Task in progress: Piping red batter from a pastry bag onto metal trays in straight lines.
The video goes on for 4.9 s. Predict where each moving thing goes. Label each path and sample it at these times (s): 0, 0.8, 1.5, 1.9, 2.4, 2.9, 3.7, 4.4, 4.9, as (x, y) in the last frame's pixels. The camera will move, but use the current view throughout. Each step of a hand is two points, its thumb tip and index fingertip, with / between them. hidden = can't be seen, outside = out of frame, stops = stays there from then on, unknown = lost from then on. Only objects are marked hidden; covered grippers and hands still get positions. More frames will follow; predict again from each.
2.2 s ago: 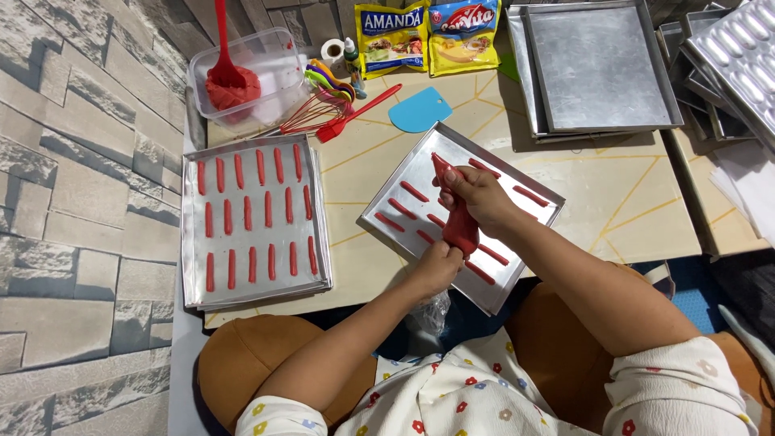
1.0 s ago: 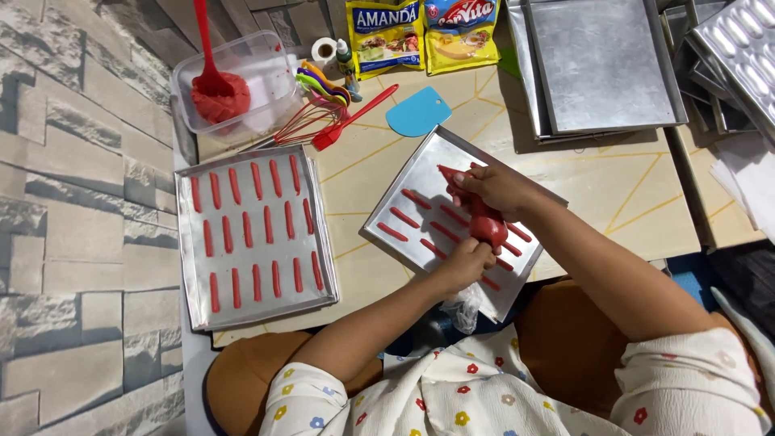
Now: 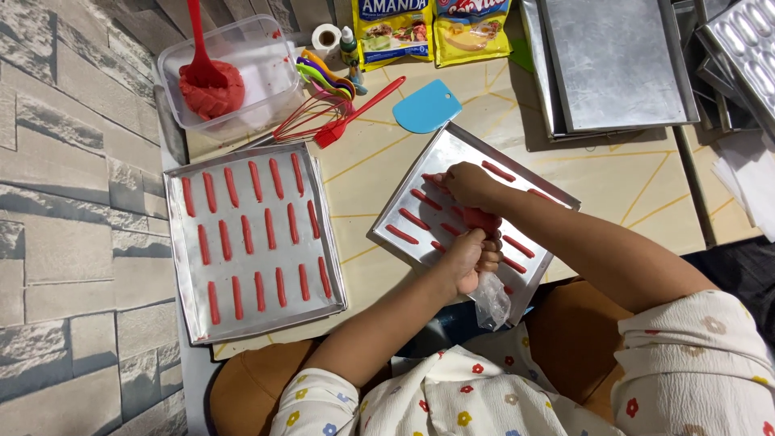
pastry bag of red batter: (480, 216) (487, 222) (493, 227) (495, 230) (502, 233) (496, 185) (607, 157) (598, 162) (593, 165)
left hand: (492, 243)/(491, 239) (503, 245)/(501, 243) (505, 255)/(505, 252) (506, 258)/(507, 255) (517, 263)/(518, 261) (494, 233)/(493, 255) outside outside outside
right hand: (439, 172)/(448, 187) (454, 178)/(454, 186) (463, 185)/(462, 189) (463, 184)/(467, 192) (468, 193)/(472, 203) (476, 207)/(473, 183) (619, 129)/(588, 120) (604, 136)/(579, 125) (595, 142)/(577, 134)

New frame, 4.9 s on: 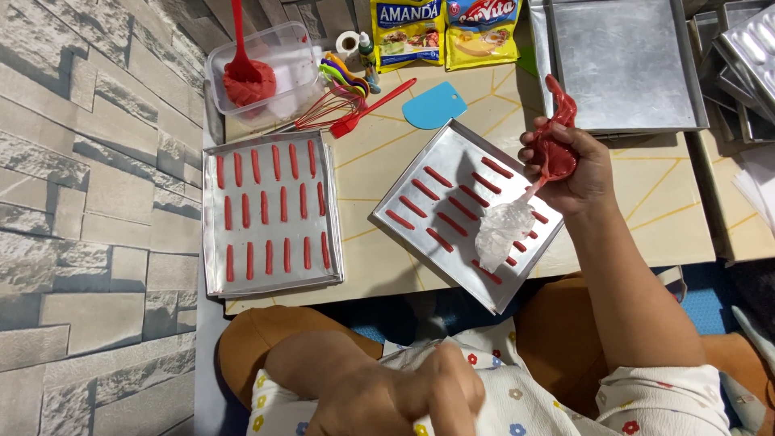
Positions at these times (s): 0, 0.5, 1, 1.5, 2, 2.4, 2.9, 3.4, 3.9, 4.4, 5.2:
pastry bag of red batter: (555, 153) (502, 157) (480, 175) (477, 189) (474, 185) (476, 189) (479, 200) (475, 191) (475, 181) stops
left hand: outside (456, 209)/(456, 183) (474, 215)/(475, 226) (486, 225)/(471, 228) (455, 223)/(457, 232) (471, 223)/(470, 241) (484, 227)/(467, 242) (466, 217)/(462, 235) (458, 216)/(449, 233) (472, 216)/(476, 231) (471, 234)/(472, 236)
right hand: (554, 130)/(541, 125) (471, 177)/(487, 145) (454, 195)/(459, 164) (462, 198)/(449, 177) (464, 173)/(460, 165) (467, 172)/(462, 168) (476, 184)/(448, 186) (471, 171)/(465, 162) (456, 184)/(461, 164) (446, 211)/(451, 178) (457, 190)/(454, 181)

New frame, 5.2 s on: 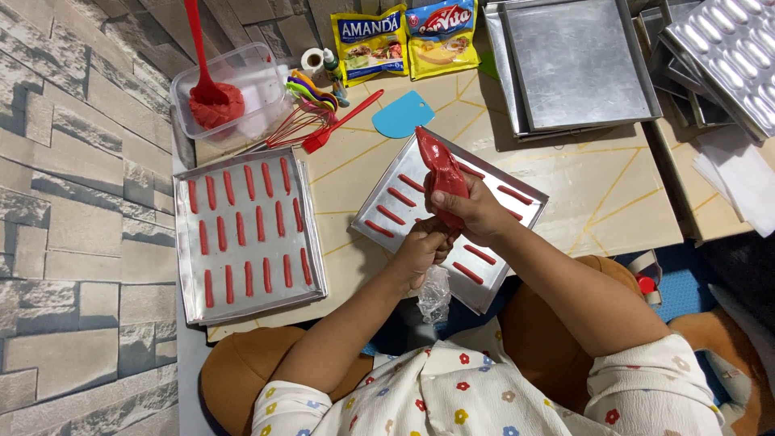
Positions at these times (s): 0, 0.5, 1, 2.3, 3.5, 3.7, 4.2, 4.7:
pastry bag of red batter: (448, 189) (449, 187) (450, 190) (458, 192) (488, 207) (495, 209) (471, 197) (455, 202)
metal tray with piped batter lines: (449, 220) (449, 220) (449, 220) (449, 220) (449, 220) (446, 218) (436, 231) (431, 233)
left hand: (450, 239)/(451, 241) (445, 233)/(449, 233) (449, 235)/(454, 236) (462, 224)/(459, 251) (477, 253)/(489, 235) (483, 258)/(493, 241) (470, 241)/(481, 234) (467, 235)/(471, 245)
right hand: (431, 197)/(427, 189) (434, 186)/(434, 184) (436, 180)/(432, 187) (458, 148)/(445, 170) (486, 176)/(485, 167) (488, 164)/(483, 157) (466, 163)/(465, 159) (434, 177)/(429, 182)

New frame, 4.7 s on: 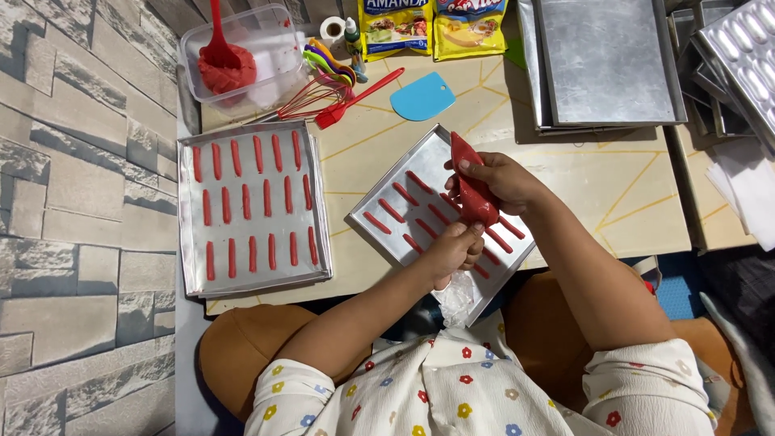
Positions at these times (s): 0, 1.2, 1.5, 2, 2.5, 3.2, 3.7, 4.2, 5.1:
pastry bag of red batter: (475, 193) (460, 195) (459, 195) (460, 198) (466, 204) (473, 213) (477, 216) (482, 218) (482, 185)
left hand: (481, 227)/(485, 238) (469, 215)/(474, 218) (469, 217)/(471, 218) (471, 224)/(471, 222) (475, 232)/(476, 229) (481, 237)/(481, 236) (483, 240)/(484, 240) (492, 240)/(496, 244) (482, 217)/(475, 235)
right hand: (458, 166)/(451, 170) (432, 161)/(441, 173) (429, 161)/(438, 174) (432, 162)/(440, 174) (436, 168)/(445, 178) (448, 176)/(452, 180) (448, 179)/(457, 184) (447, 187)/(458, 191) (457, 171)/(466, 149)

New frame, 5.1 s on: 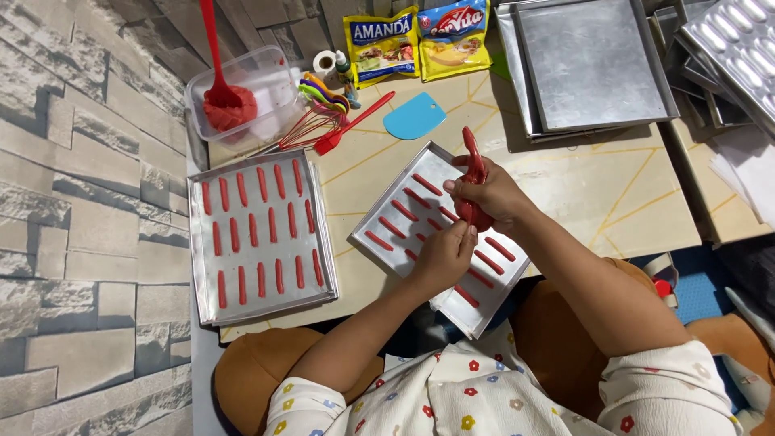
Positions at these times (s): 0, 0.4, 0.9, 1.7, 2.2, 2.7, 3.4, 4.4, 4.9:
pastry bag of red batter: (472, 199) (477, 201) (475, 201) (473, 196) (477, 203) (490, 210) (480, 198) (480, 198) (486, 201)
left hand: (474, 230)/(471, 248) (471, 231)/(472, 246) (469, 234)/(469, 247) (473, 230)/(480, 243) (478, 242)/(483, 249) (501, 242)/(504, 249) (491, 223)/(492, 220) (497, 218)/(490, 217) (502, 221)/(497, 219)
right hand: (445, 188)/(454, 165) (454, 167)/(457, 176) (465, 157)/(462, 184) (481, 141)/(453, 163) (461, 162)/(462, 166) (465, 163)/(458, 173) (445, 166)/(449, 175) (436, 171)/(460, 173) (447, 179)/(464, 180)

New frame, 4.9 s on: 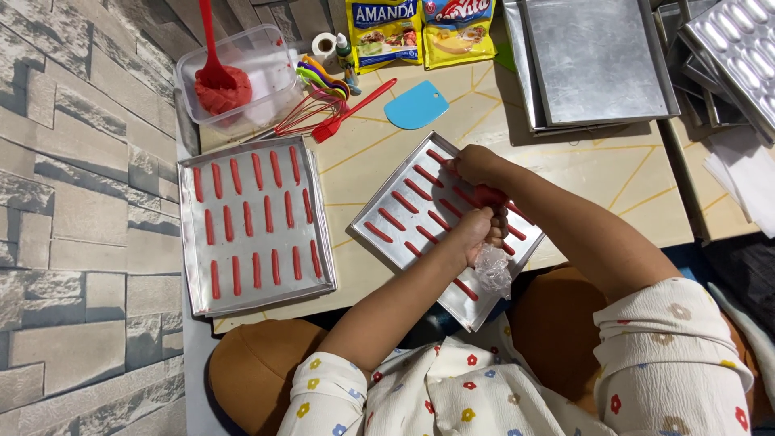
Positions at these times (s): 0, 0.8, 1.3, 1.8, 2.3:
pastry bag of red batter: (487, 195) (493, 198) (497, 200) (477, 193) (536, 139)
left hand: (503, 216)/(498, 213) (508, 221)/(506, 220) (511, 224)/(506, 222) (475, 221)/(484, 240) (459, 258)/(468, 240)
right hand: (448, 171)/(465, 172) (460, 185)/(470, 176) (450, 167)/(462, 177) (457, 160)/(458, 154) (523, 174)/(522, 111)

